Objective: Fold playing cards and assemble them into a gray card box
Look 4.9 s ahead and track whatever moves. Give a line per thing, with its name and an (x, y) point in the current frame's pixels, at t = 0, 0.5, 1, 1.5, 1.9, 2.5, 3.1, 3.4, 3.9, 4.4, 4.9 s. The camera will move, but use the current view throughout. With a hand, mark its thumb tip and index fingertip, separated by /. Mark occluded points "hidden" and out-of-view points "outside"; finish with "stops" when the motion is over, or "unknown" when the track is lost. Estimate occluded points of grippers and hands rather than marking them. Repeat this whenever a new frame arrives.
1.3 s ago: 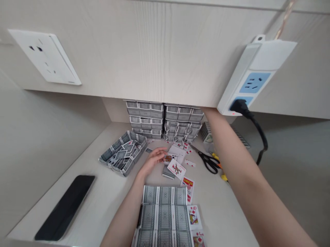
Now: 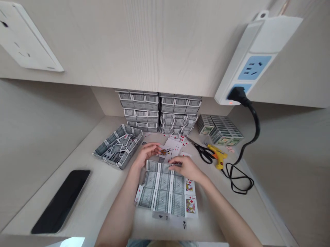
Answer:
gray woven card panel: (164, 191) (171, 201) stops
pair of red joker cards: (174, 163) (181, 164) (170, 158) (181, 151) (184, 146) (172, 149) (171, 151) stops
black-suit face card: (164, 152) (164, 152) (164, 152) (161, 151) (158, 150) (153, 146) stops
left hand: (156, 147)/(160, 145) (160, 150)/(162, 149) (159, 149)/(162, 148) (163, 154)/(164, 145) (162, 150)/(163, 146) (168, 153)/(165, 159) (162, 156)/(169, 152) (165, 150)/(165, 149) stops
right hand: (170, 168)/(169, 167) (184, 175)/(185, 162) (169, 167)/(171, 154) (178, 153)/(177, 147) (186, 145)/(184, 145) (175, 151)/(175, 146) (176, 150)/(173, 148) (175, 151)/(174, 145) (175, 151)/(173, 149) stops

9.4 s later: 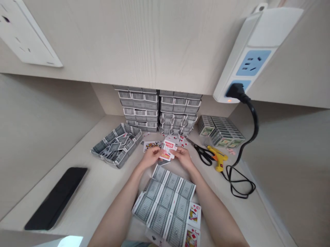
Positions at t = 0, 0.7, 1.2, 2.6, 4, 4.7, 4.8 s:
gray woven card panel: (167, 202) (167, 202) (167, 202) (167, 202) (171, 142) (171, 139) (171, 139)
pair of red joker cards: (168, 150) (167, 152) (168, 152) (166, 147) (146, 134) (167, 149) (168, 149)
left hand: (165, 151)/(162, 156) (165, 152)/(164, 156) (165, 153)/(164, 156) (163, 149)/(163, 153) (144, 140)/(146, 141) (164, 152)/(164, 152) (164, 153)/(165, 153)
right hand: (172, 151)/(171, 152) (172, 150)/(171, 150) (172, 150)/(172, 152) (174, 149)/(173, 150) (184, 150)/(187, 150) (182, 148)/(185, 149) (182, 148)/(185, 149)

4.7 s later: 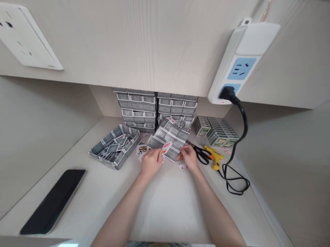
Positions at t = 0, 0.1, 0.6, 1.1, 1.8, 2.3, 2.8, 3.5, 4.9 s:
pair of red joker cards: (166, 149) (167, 149) (170, 150) (168, 150) (168, 152) (168, 151) (169, 151) (172, 155) (169, 151)
left hand: (162, 152)/(163, 152) (163, 153)/(163, 153) (165, 152)/(166, 154) (165, 150)/(166, 153) (165, 152)/(166, 155) (166, 153)/(166, 157) (166, 154)/(165, 158) (171, 158)/(170, 161) (166, 154)/(165, 158)
right hand: (180, 148)/(183, 149) (180, 148)/(183, 149) (178, 150)/(180, 150) (177, 149)/(172, 149) (174, 152)/(171, 151) (174, 152)/(171, 152) (174, 152)/(172, 150) (177, 151)/(176, 149) (174, 153)/(173, 154)

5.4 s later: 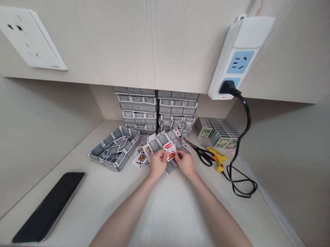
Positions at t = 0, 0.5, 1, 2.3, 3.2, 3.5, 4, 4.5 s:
pair of red joker cards: (171, 151) (171, 150) (171, 150) (169, 156) stops
left hand: (168, 153)/(167, 157) (170, 153)/(169, 155) (169, 152)/(168, 153) (167, 153)/(166, 150) stops

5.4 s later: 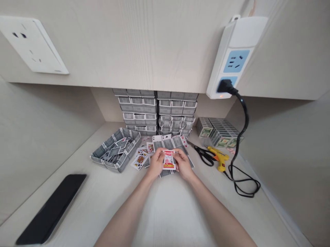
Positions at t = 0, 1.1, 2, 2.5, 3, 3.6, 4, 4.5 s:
pair of red joker cards: (169, 159) (168, 166) (167, 165) (168, 165) (167, 168) (168, 159) (169, 153) (168, 152)
left hand: (166, 153)/(167, 152) (165, 157)/(167, 159) (167, 153)/(164, 160) (169, 153)/(165, 160) (169, 153)/(166, 160) (166, 149)/(165, 155) (168, 153)/(166, 156) (162, 149)/(166, 154)
right hand: (173, 154)/(172, 153) (171, 156)/(172, 162) (171, 156)/(170, 160) (171, 155)/(169, 158) (169, 158)/(170, 162) (172, 154)/(172, 156) (174, 152)/(175, 155) (174, 153)/(175, 155)

